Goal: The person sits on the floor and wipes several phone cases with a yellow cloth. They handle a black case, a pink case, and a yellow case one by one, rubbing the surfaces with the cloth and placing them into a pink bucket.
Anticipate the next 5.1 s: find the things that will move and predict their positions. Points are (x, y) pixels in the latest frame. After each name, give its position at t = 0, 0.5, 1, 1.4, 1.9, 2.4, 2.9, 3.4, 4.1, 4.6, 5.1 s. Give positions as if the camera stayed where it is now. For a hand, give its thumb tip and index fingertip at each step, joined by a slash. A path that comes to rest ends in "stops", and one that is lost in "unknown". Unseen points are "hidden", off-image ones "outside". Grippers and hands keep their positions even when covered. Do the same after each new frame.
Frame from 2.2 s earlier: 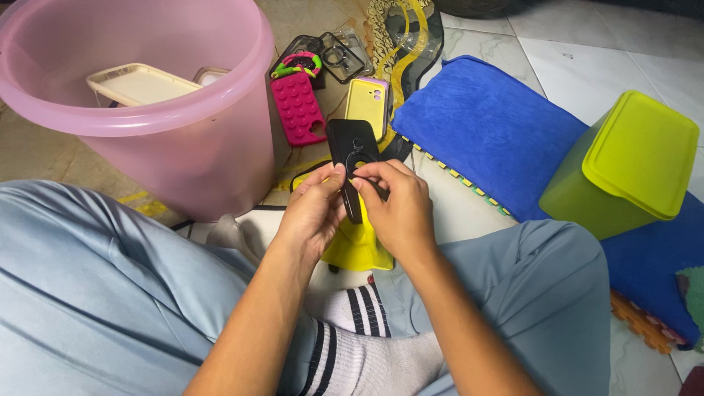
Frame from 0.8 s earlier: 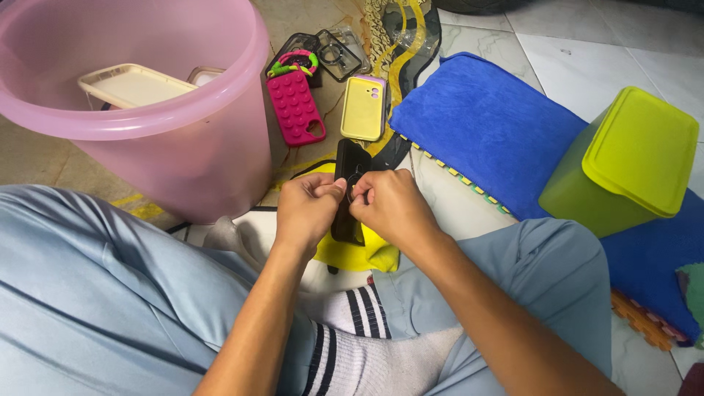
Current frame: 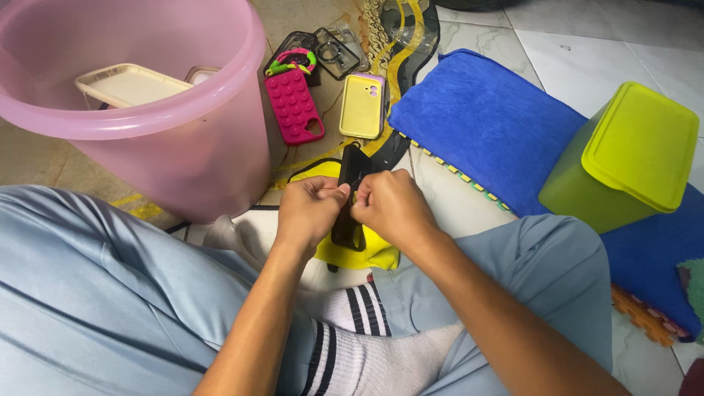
black phone case with ring stand: (352, 195) (347, 183) (353, 184) (357, 185) (360, 187) (364, 194) (363, 184) (349, 174) (367, 195) (376, 203) (382, 217)
yellow cloth with black trim: (361, 242) (356, 239) (359, 237) (361, 238) (359, 238) (359, 240) (364, 237) (359, 235) (367, 236) (367, 239) (372, 233)
left hand: (347, 187)/(342, 202) (334, 179)/(339, 176) (337, 180)/(340, 172) (341, 182)/(344, 175) (348, 187)/(350, 181) (351, 192)/(355, 186) (350, 185)/(351, 171) (338, 175)/(336, 160) (349, 184)/(357, 181) (357, 189)/(362, 187) (365, 202)/(366, 211)
right hand: (357, 204)/(364, 204) (347, 188)/(349, 175) (379, 183)/(381, 173) (385, 190)/(386, 178) (382, 195)/(375, 175) (385, 164)/(385, 157) (382, 170)/(385, 160) (358, 199)/(357, 192) (413, 148)/(416, 143) (397, 168)/(402, 159) (407, 157)/(407, 150)

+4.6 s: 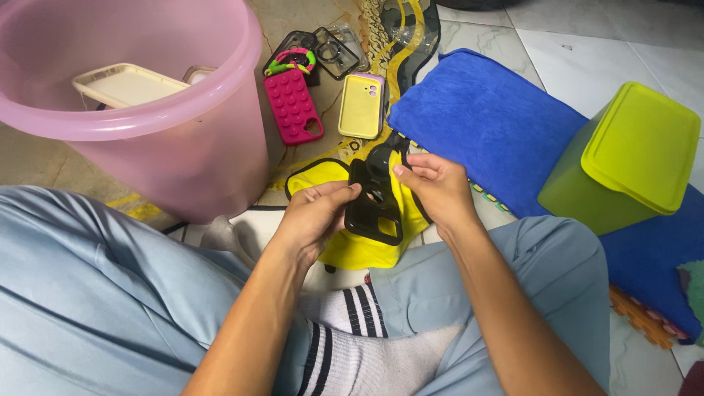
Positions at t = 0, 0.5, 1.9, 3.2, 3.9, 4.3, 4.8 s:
black phone case with ring stand: (374, 201) (379, 216) (341, 214) (358, 196) (351, 183) (363, 181) (356, 181)
left hand: (355, 188)/(360, 186) (363, 201)/(364, 210) (339, 201)/(330, 191) (349, 179)/(349, 176) (335, 172)/(342, 167) (343, 173)/(350, 173) (340, 172)/(345, 168)
right hand: (395, 167)/(401, 157) (405, 156)/(405, 148) (382, 186)/(382, 183) (380, 178)/(366, 159) (393, 181)/(390, 169) (395, 160)/(392, 151) (387, 180)/(385, 176)

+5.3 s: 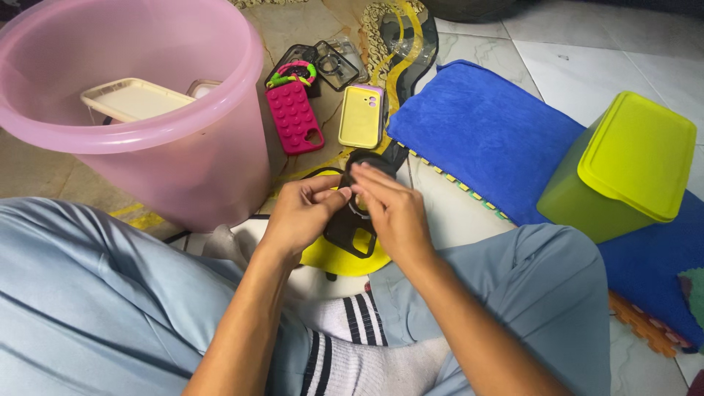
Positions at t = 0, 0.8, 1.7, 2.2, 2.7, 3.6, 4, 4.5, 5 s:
black phone case with ring stand: (354, 209) (356, 199) (364, 179) (351, 193) (328, 175) (318, 172) (328, 184) (348, 206) (338, 191)
yellow cloth with black trim: (345, 247) (362, 233) (356, 232) (352, 241) (347, 230) (354, 231) (358, 232) (368, 234) (348, 247)
left hand: (348, 193)/(347, 182) (353, 209)/(346, 184) (339, 170)/(332, 143) (335, 170)/(335, 161) (280, 173)/(280, 169) (301, 172)/(319, 173) (329, 185)/(333, 185) (341, 173)/(345, 187) (327, 165)/(334, 159)
right hand: (363, 189)/(356, 171) (387, 169)/(380, 178) (415, 159)/(400, 156) (362, 179)/(356, 163) (376, 174)/(380, 155) (360, 190)/(348, 171) (370, 179)/(363, 163) (386, 174)/(375, 156) (357, 193)/(345, 167)

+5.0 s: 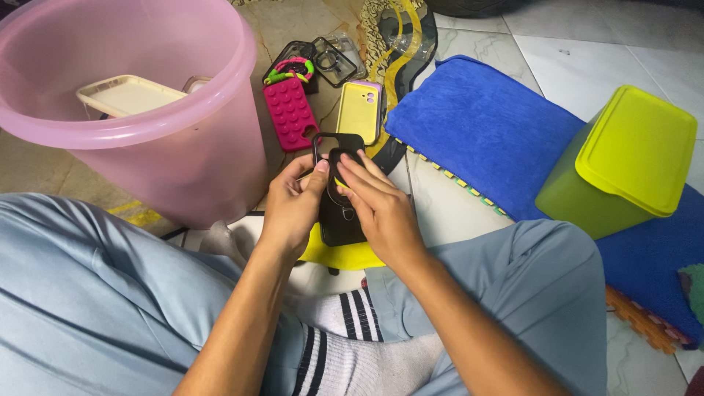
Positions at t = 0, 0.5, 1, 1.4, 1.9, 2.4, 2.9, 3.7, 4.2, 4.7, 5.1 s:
black phone case with ring stand: (339, 189) (337, 190) (340, 177) (310, 132) (128, 83) (173, 96) stops
yellow cloth with black trim: (345, 244) (343, 245) (342, 239) (330, 227) (320, 216) (303, 214) (332, 227) (356, 224) (357, 203) (342, 220) (346, 221)
pink suction-cup phone case: (290, 113) (290, 113) (290, 113) (290, 113) (290, 113) (290, 113) (290, 113) (290, 113) (290, 113) (301, 110) (308, 121)
left hand: (325, 163)/(333, 157) (323, 165)/(328, 160) (323, 155)/(325, 149) (278, 101)/(280, 92) (77, 20)/(73, 2) (312, 126)/(262, 68) (313, 191)/(320, 191) (362, 177)/(365, 181) (373, 140)/(383, 150) (310, 139)/(279, 124) (317, 137)/(303, 133)
right hand: (355, 191)/(343, 165) (350, 193)/(340, 167) (354, 182)/(351, 158) (369, 168)/(371, 149) (284, 156)/(277, 150) (295, 129)/(289, 122) (667, 36)/(670, 17) (589, 52)/(609, 28) (403, 146)/(409, 147) (382, 175)/(382, 174) (387, 175)/(376, 175)

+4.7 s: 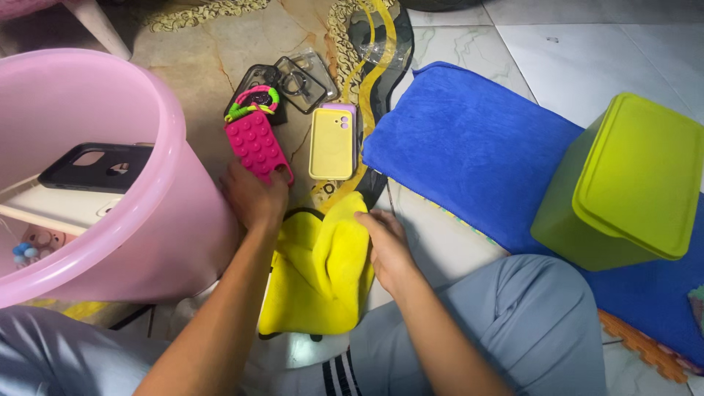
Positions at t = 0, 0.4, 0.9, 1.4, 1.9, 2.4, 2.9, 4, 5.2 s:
yellow cloth with black trim: (319, 270) (323, 269) (338, 263) (309, 321) (297, 320) (309, 298) (313, 305) (307, 294) (324, 312)
pink suction-cup phone case: (259, 147) (268, 159) (278, 220) (263, 322) (264, 303) (266, 321) (263, 329) (274, 302) outside
left hand: (277, 172)/(240, 159) (286, 166)/(271, 161) (264, 194)/(278, 196) (280, 249)/(298, 235) (274, 245)/(298, 238) (285, 244)/(311, 239) (295, 247)/(317, 246) (314, 233)/(310, 225) (273, 268)/(288, 254)
right hand: (359, 213)/(360, 209) (365, 213)/(353, 210) (415, 195)/(411, 185) (315, 261)/(306, 228) (298, 259)/(291, 247) (316, 239)/(315, 231) (328, 237)/(331, 221) (330, 230)/(332, 223) (324, 243)/(326, 223)

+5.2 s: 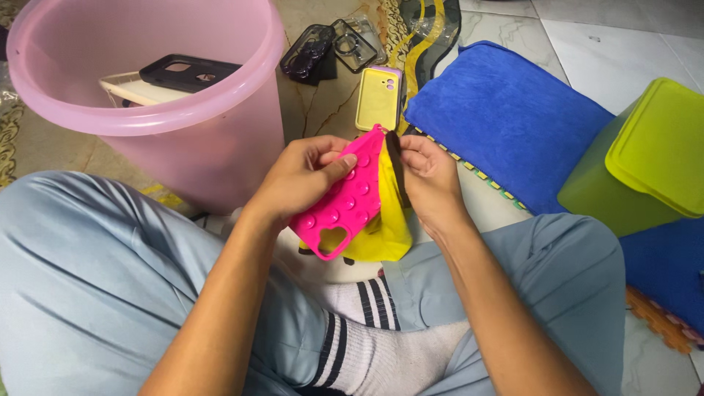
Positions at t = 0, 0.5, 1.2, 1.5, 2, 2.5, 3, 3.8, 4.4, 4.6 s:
pink suction-cup phone case: (343, 196) (337, 180) (354, 182) (353, 175) (352, 178) (354, 185) (355, 178) (356, 174) (356, 173) (354, 168)
left hand: (355, 160)/(364, 156) (336, 144)/(346, 146) (348, 149)/(354, 155) (347, 149)/(356, 151) (343, 149)/(352, 151) (354, 154)/(363, 152) (345, 149)/(353, 147) (341, 147)/(348, 145) (337, 147)/(345, 145) (333, 141)/(344, 140)
right hand: (390, 157)/(392, 144) (414, 149)/(410, 137) (406, 152)/(404, 154) (388, 159)/(394, 159) (400, 152)/(394, 150) (380, 156)/(389, 156) (381, 162)/(384, 167) (379, 169)/(387, 171) (366, 177)/(374, 179) (379, 170)/(385, 171)

